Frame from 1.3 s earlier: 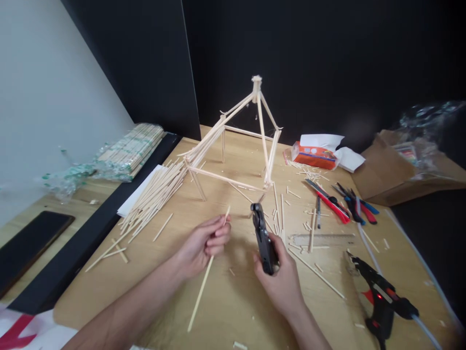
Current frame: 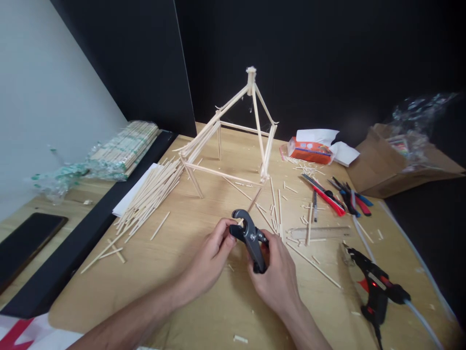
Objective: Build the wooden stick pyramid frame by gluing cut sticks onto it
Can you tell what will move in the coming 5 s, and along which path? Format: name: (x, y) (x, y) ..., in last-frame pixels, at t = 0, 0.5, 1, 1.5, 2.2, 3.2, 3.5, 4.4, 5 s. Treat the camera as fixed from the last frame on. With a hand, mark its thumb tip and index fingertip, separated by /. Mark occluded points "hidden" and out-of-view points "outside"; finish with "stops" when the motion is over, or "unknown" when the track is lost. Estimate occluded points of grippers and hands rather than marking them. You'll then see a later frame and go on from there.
thin wooden stick: (237, 224) (232, 237) (231, 239) (231, 240) (230, 241) (228, 241) (196, 318) (207, 305) (208, 292)
left hand: (236, 233)/(241, 229) (239, 238)/(238, 236) (240, 237)/(237, 239) (240, 237)/(237, 240) (240, 238)/(237, 241) (238, 237)/(236, 243) (238, 236)/(236, 242) stops
right hand: (256, 258)/(259, 233) (255, 260)/(258, 234) (252, 262)/(255, 238) (253, 262)/(255, 240) (253, 262)/(254, 248) (254, 263)/(255, 258) stops

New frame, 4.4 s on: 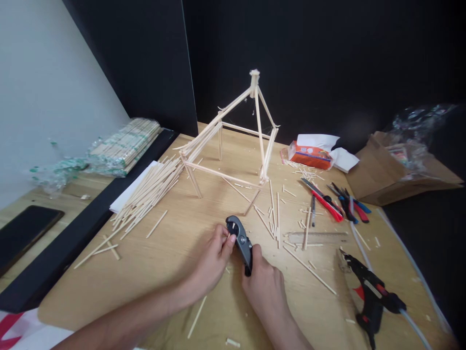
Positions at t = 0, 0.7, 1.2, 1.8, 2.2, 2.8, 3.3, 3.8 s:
thin wooden stick: (201, 306) (203, 292) (190, 293) (192, 293) (198, 296) (227, 244) stops
left hand: (234, 234)/(230, 240) (236, 230)/(231, 240) (232, 229)/(229, 236) (233, 225)/(229, 236) (235, 228)/(231, 237) (237, 239)/(236, 240) stops
right hand: (253, 264)/(250, 260) (252, 267)/(251, 262) (257, 263)/(255, 257) (251, 261)/(256, 240) (248, 262)/(254, 238) (247, 268)/(251, 245) (247, 269)/(250, 255) (247, 270)/(250, 260)

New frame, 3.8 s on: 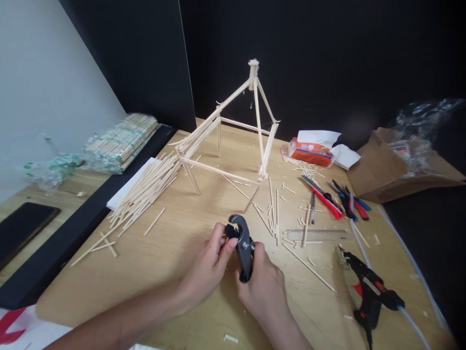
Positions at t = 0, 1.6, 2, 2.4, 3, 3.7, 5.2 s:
black and gray pipe cutter: (243, 246) (243, 242) (250, 252) (249, 244) (249, 240) (256, 237) (258, 236)
thin wooden stick: (224, 241) (201, 295) (198, 284) (190, 290) (196, 286) (191, 280) (223, 215)
left hand: (235, 240)/(232, 244) (234, 231)/(231, 238) (235, 229)/(230, 238) (233, 230)/(230, 239) (233, 230)/(232, 239) (228, 218)/(230, 227) (226, 217)/(226, 218)
right hand: (245, 267)/(248, 258) (251, 266)/(249, 260) (250, 268)/(254, 270) (256, 267)/(256, 261) (261, 262)/(260, 255) (267, 260)/(268, 233) (272, 257)/(272, 225)

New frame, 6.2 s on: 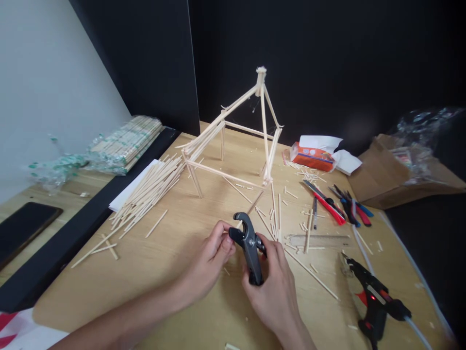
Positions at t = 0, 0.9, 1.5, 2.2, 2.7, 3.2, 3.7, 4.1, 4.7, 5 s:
thin wooden stick: (237, 227) (231, 242) (242, 236) (232, 245) (231, 249) (231, 250) (230, 247) (230, 245) stops
left hand: (235, 236)/(235, 239) (239, 244)/(242, 241) (237, 251)/(239, 248) (240, 245)/(238, 246) (240, 246)/(238, 250) (240, 250)/(240, 244) (239, 246)/(236, 249) (240, 244)/(237, 245) (240, 243)/(239, 244) (241, 245)/(240, 242)
right hand: (252, 268)/(257, 236) (252, 270)/(257, 237) (247, 270)/(257, 247) stops

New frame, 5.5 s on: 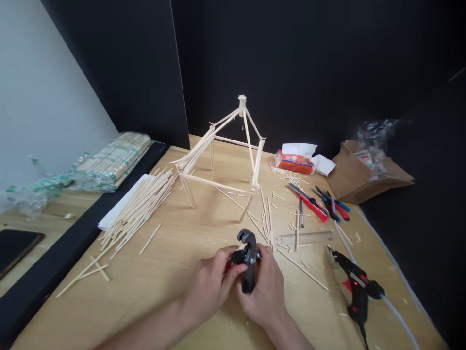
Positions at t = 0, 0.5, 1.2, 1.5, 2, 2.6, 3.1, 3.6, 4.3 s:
black and gray pipe cutter: (249, 258) (247, 254) (247, 252) (249, 259) (250, 257) (246, 254) (246, 257) (245, 256) (263, 260)
thin wooden stick: (228, 252) (229, 256) (225, 255) (225, 256) (225, 256) (225, 258) (225, 260) (225, 260) (213, 269)
left hand: (238, 264)/(238, 252) (237, 256)/(234, 259) (236, 253)/(234, 251) (238, 268)/(236, 252) (235, 265)/(235, 258) (236, 255)/(233, 254) (235, 260)/(231, 261) (235, 259)/(231, 261) (220, 225)/(215, 227)
right hand: (244, 273)/(251, 247) (246, 272)/(253, 248) (246, 274)/(253, 245) (245, 277)/(252, 249) (246, 274)/(254, 248) (245, 274)/(251, 247) (245, 276)/(249, 251) (245, 274)/(249, 253) (248, 275)/(252, 259)

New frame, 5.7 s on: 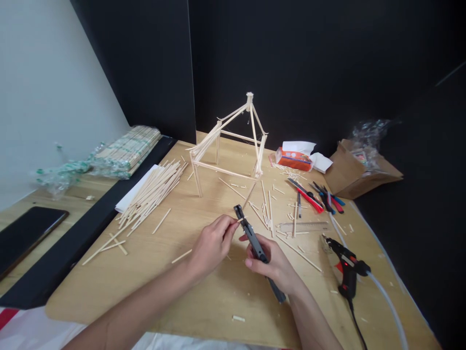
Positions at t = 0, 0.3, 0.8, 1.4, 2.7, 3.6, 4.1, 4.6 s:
black and gray pipe cutter: (256, 246) (254, 247) (256, 240) (300, 230) (281, 239) (250, 232) stops
thin wooden stick: (188, 253) (188, 253) (190, 253) (246, 226) (250, 216) (244, 213) stops
left hand: (236, 226)/(238, 231) (235, 225)/(237, 231) (238, 233)/(240, 234) (284, 219)/(286, 219) (254, 215)/(257, 212) (244, 225)/(249, 218) stops
right hand: (246, 261)/(243, 243) (244, 260)/(241, 243) (250, 257)/(245, 245) (295, 237)/(293, 246) (271, 250)/(282, 226) (245, 247)/(256, 226) stops

